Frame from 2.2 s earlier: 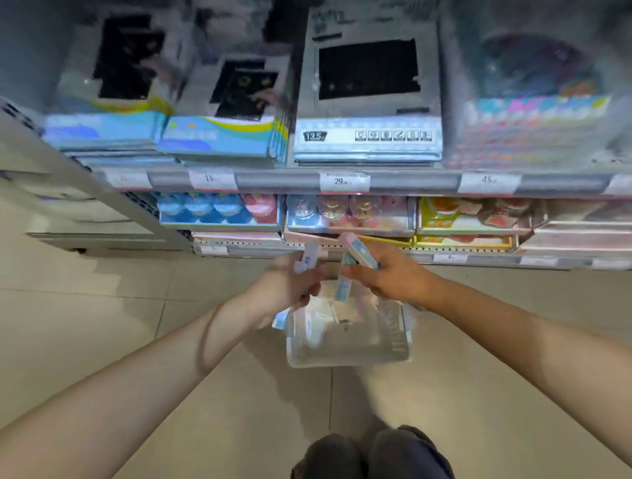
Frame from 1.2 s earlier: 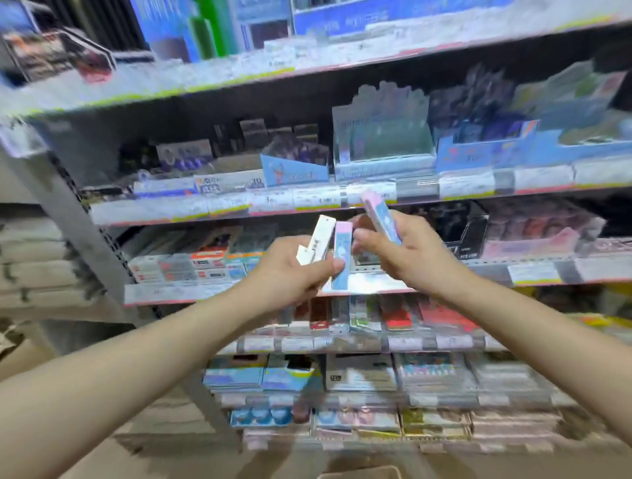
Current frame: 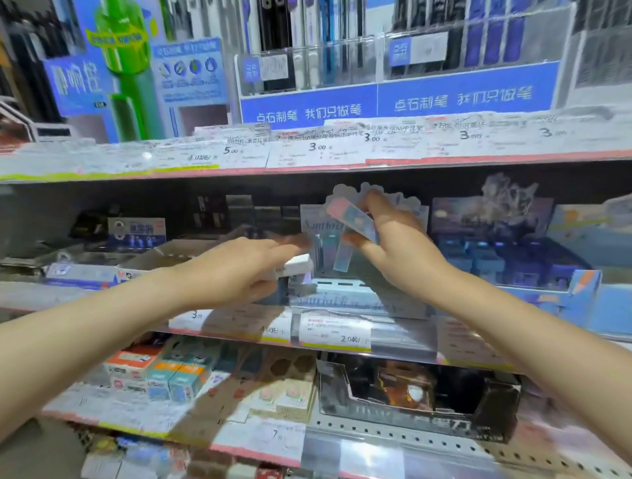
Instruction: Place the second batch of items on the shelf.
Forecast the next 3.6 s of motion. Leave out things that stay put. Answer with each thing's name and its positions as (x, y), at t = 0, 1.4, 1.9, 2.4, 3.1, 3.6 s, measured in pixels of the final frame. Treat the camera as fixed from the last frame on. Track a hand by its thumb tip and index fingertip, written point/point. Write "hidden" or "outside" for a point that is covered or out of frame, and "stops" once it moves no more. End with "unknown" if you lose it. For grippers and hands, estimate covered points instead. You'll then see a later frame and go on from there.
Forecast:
pink-tipped blue eraser: (352, 218) (339, 234) (339, 235) (345, 237) (341, 243) (335, 230)
pink-tipped blue eraser: (345, 251) (327, 255) (326, 255) (326, 256) (324, 258) (314, 251)
bunch of white-backed pastel erasers: (291, 267) (289, 271) (290, 271) (290, 268) (288, 266) (279, 230)
left hand: (274, 273)/(311, 246) (274, 276)/(316, 245) (274, 279)/(311, 250) (274, 279)/(311, 245) (275, 272)/(308, 256) (292, 245)/(270, 263)
right hand: (345, 233)/(361, 221) (322, 240)/(329, 236) (322, 241)/(327, 239) (327, 243)/(332, 239) (325, 250)/(330, 255) (318, 247)/(334, 252)

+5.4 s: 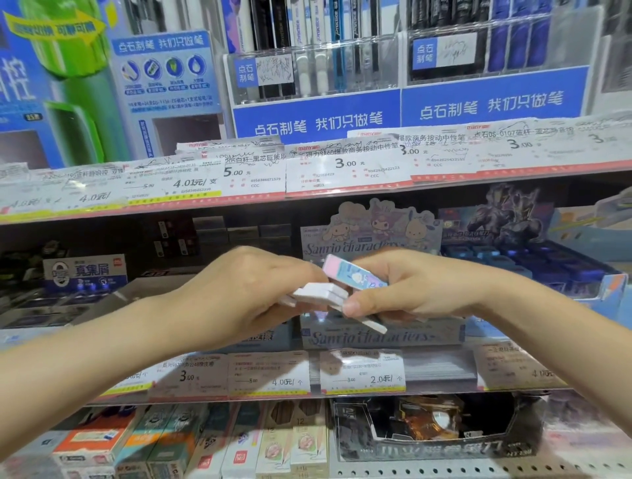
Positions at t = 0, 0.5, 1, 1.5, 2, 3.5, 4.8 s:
pink-tipped blue eraser: (354, 276) (352, 237) (344, 256) (340, 268) (345, 275) (348, 297) (339, 290)
pink-tipped blue eraser: (363, 318) (346, 281) (340, 288) (339, 292) (340, 295) hidden hidden
bunch of white-backed pastel erasers: (316, 294) (302, 299) (294, 291) (294, 293) (295, 293) (300, 246) (288, 292)
left hand: (303, 303)/(326, 280) (274, 306)/(314, 290) (278, 304)/(303, 296) (278, 305)/(288, 319) (278, 304)/(284, 321) (331, 268)/(321, 284) (289, 306)/(308, 323)
right hand: (335, 309)/(349, 315) (333, 252)/(329, 227) (329, 272)/(331, 253) (327, 281)/(339, 277) (334, 287)/(327, 287) (331, 291)/(342, 292) (345, 292)/(349, 314)

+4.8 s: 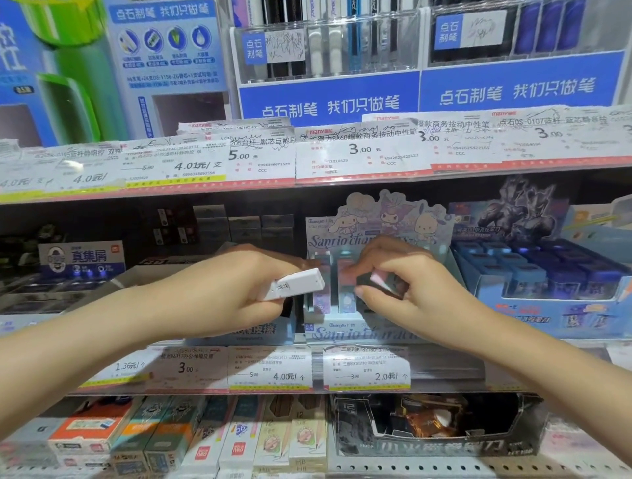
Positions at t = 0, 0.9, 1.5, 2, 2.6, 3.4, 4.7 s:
pink-tipped blue eraser: (385, 282) (372, 256) (365, 262) (366, 268) (365, 268) hidden hidden
bunch of white-backed pastel erasers: (293, 284) (296, 283) (296, 282) (294, 282) (297, 279) (309, 291) (320, 274)
teal-tipped purple eraser: hidden hidden hidden hidden hidden (350, 286) (381, 250)
left hand: (293, 299)/(315, 318) (298, 293)/(317, 321) (297, 293)/(326, 321) (284, 295)/(289, 312) (286, 296)/(278, 309) (342, 320)/(322, 334) (303, 288)/(319, 298)
right hand: (352, 287)/(357, 310) (367, 243)/(370, 230) (361, 252)/(353, 239) (393, 249)/(366, 249) (405, 262)/(357, 245) (356, 287)/(350, 275) (374, 247)/(386, 221)

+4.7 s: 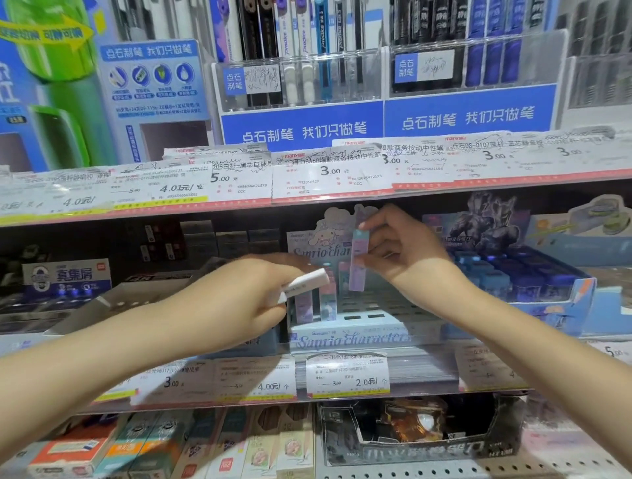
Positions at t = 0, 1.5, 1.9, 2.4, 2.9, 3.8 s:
bunch of white-backed pastel erasers: (300, 285) (300, 272) (222, 330) (248, 294) (281, 302) (278, 294)
purple-tipped pink eraser: hidden (312, 262) (325, 274) (327, 301) (348, 270) (348, 286)
left hand: (285, 299)/(299, 308) (303, 282)/(298, 297) (306, 270)/(303, 297) (318, 274)/(309, 293) (279, 298)/(339, 272) (279, 285)/(335, 259)
right hand: (352, 258)/(361, 234) (326, 267)/(316, 247) (342, 288)/(337, 276) (324, 295)/(305, 232) (347, 267)/(334, 243) (373, 271)/(338, 274)

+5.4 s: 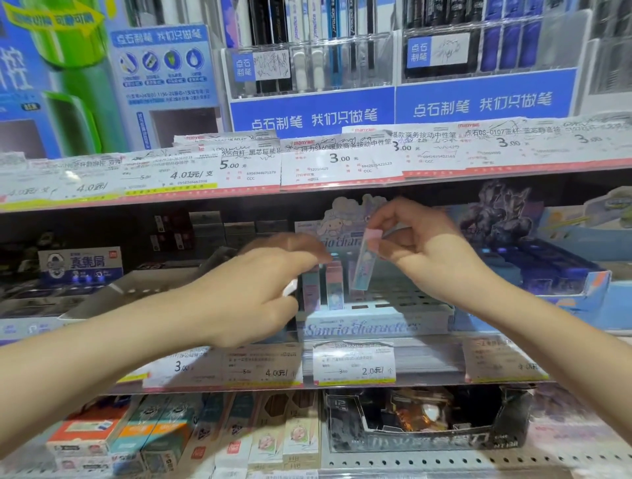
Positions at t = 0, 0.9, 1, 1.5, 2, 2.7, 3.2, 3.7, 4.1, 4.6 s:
pink-tipped blue eraser: (366, 260) (358, 275) (357, 280) (357, 280) hidden hidden hidden hidden hidden hidden
purple-tipped pink eraser: hidden hidden hidden (271, 275) (318, 248) (362, 279) (359, 285) (360, 285) (360, 285) hidden
right hand: (366, 241)/(367, 232) (357, 260)/(354, 257) (358, 265)/(350, 267) (373, 260)/(341, 246) (331, 255)/(332, 245) (360, 264)/(358, 253) (378, 282)/(351, 278) (387, 271)/(369, 241) (435, 363)/(423, 362) outside

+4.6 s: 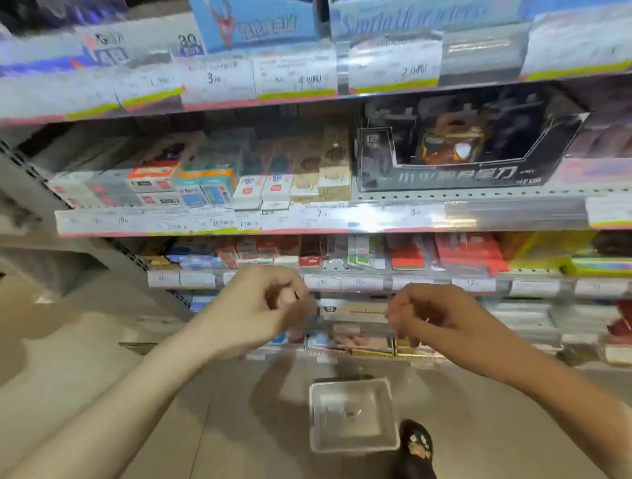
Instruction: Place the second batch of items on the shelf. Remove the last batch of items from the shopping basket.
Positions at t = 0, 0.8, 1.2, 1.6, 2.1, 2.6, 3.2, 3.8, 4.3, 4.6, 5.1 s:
bunch of purple-tipped erasers: hidden (338, 409) (338, 409) (338, 409) (341, 408) (343, 409) (341, 408) (339, 404) (334, 400) (311, 430) (314, 300)
left hand: (314, 302)/(304, 316) (330, 414)/(328, 410) (335, 414)/(330, 412) (338, 407)/(324, 403) (335, 415)/(327, 405) (348, 405)/(341, 406) (337, 405)/(335, 408) (339, 400)/(338, 400) (351, 377)/(335, 377) (343, 352)/(323, 364) (403, 241)/(371, 277)
right hand: (388, 314)/(389, 327) (382, 415)/(379, 409) (367, 408)/(371, 403) (361, 400)/(371, 395) (361, 402)/(367, 395) (356, 402)/(354, 393) (351, 411)/(350, 406) (353, 401)/(353, 407) (344, 377)/(347, 389) (349, 348)/(355, 360) (409, 208)/(442, 140)

